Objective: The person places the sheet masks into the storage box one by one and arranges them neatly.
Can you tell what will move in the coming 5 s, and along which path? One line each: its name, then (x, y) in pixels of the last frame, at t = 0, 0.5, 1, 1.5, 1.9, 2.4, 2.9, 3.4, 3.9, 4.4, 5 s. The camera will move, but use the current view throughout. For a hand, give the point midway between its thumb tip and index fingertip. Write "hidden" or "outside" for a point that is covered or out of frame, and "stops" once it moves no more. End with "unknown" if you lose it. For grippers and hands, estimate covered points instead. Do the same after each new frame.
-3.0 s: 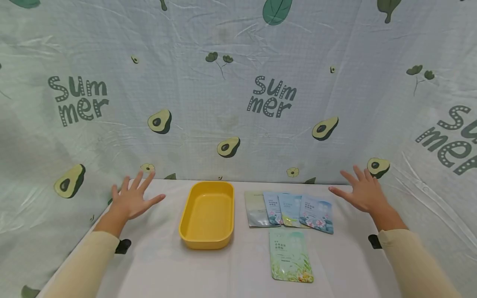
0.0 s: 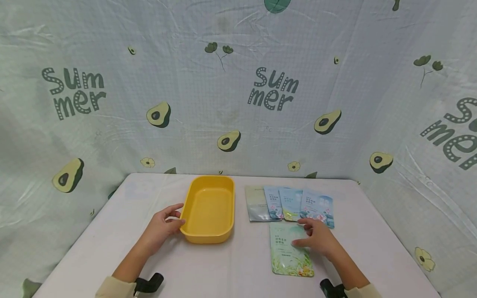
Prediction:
green sheet mask packet: (291, 249) (291, 249) (291, 250) (291, 249) (289, 250) (282, 248) (272, 242) (263, 232) (252, 221) (240, 216) (229, 209)
right hand: (291, 233) (291, 234) (292, 234) (293, 233) (290, 233) (283, 230) (275, 222) (266, 214) (257, 205) (246, 200) (236, 193)

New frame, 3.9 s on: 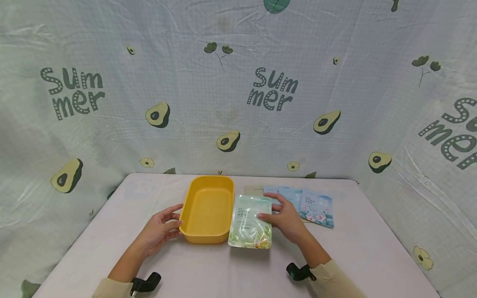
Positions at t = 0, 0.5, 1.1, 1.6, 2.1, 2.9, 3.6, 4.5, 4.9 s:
green sheet mask packet: (252, 221) (240, 216) (229, 209) (221, 208) (216, 211) (213, 213) (213, 214) (210, 218) (210, 218)
right hand: (257, 204) (246, 200) (236, 193) (228, 191) (222, 193) (218, 195) (219, 197) (232, 198) (246, 197)

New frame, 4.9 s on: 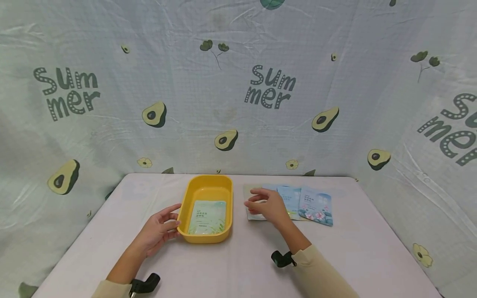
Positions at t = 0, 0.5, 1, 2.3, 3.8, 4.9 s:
right hand: (244, 197) (259, 200) (276, 201) (315, 196) (320, 195) (320, 198)

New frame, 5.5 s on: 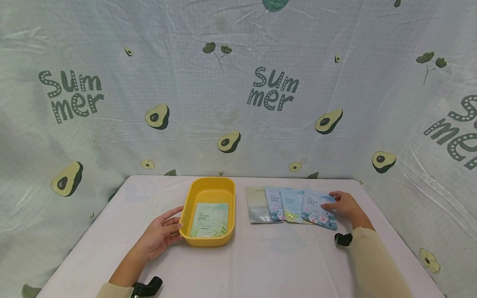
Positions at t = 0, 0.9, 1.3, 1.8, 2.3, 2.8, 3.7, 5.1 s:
blue sheet mask packet with pink flowers: (319, 209) (318, 209) (318, 210) (319, 210) (321, 210) (322, 212) (315, 216) (295, 222)
right hand: (324, 201) (325, 201) (325, 201) (327, 201) (327, 201) (329, 202) (323, 205) (300, 206)

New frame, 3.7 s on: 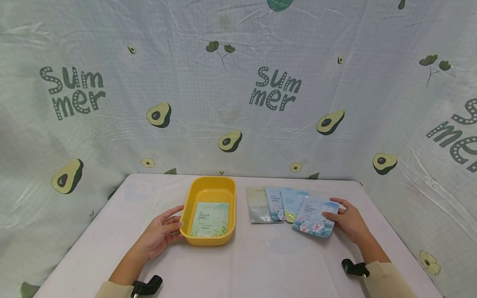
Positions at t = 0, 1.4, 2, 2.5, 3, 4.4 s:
blue sheet mask packet with pink flowers: (316, 217) (295, 222) (281, 221) (269, 219) (256, 217) (226, 213)
right hand: (323, 206) (301, 206) (286, 204) (274, 203) (261, 200) (232, 195)

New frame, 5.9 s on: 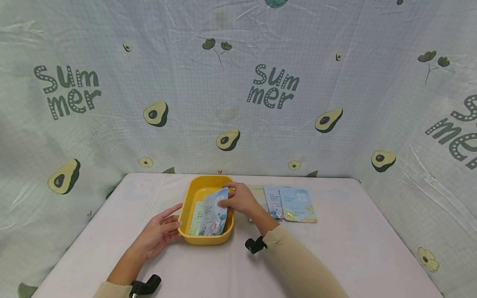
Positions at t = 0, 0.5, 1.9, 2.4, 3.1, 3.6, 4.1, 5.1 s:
right hand: (217, 195) (218, 196) (220, 197) (231, 198) (263, 198) (283, 199) (291, 195) (295, 192)

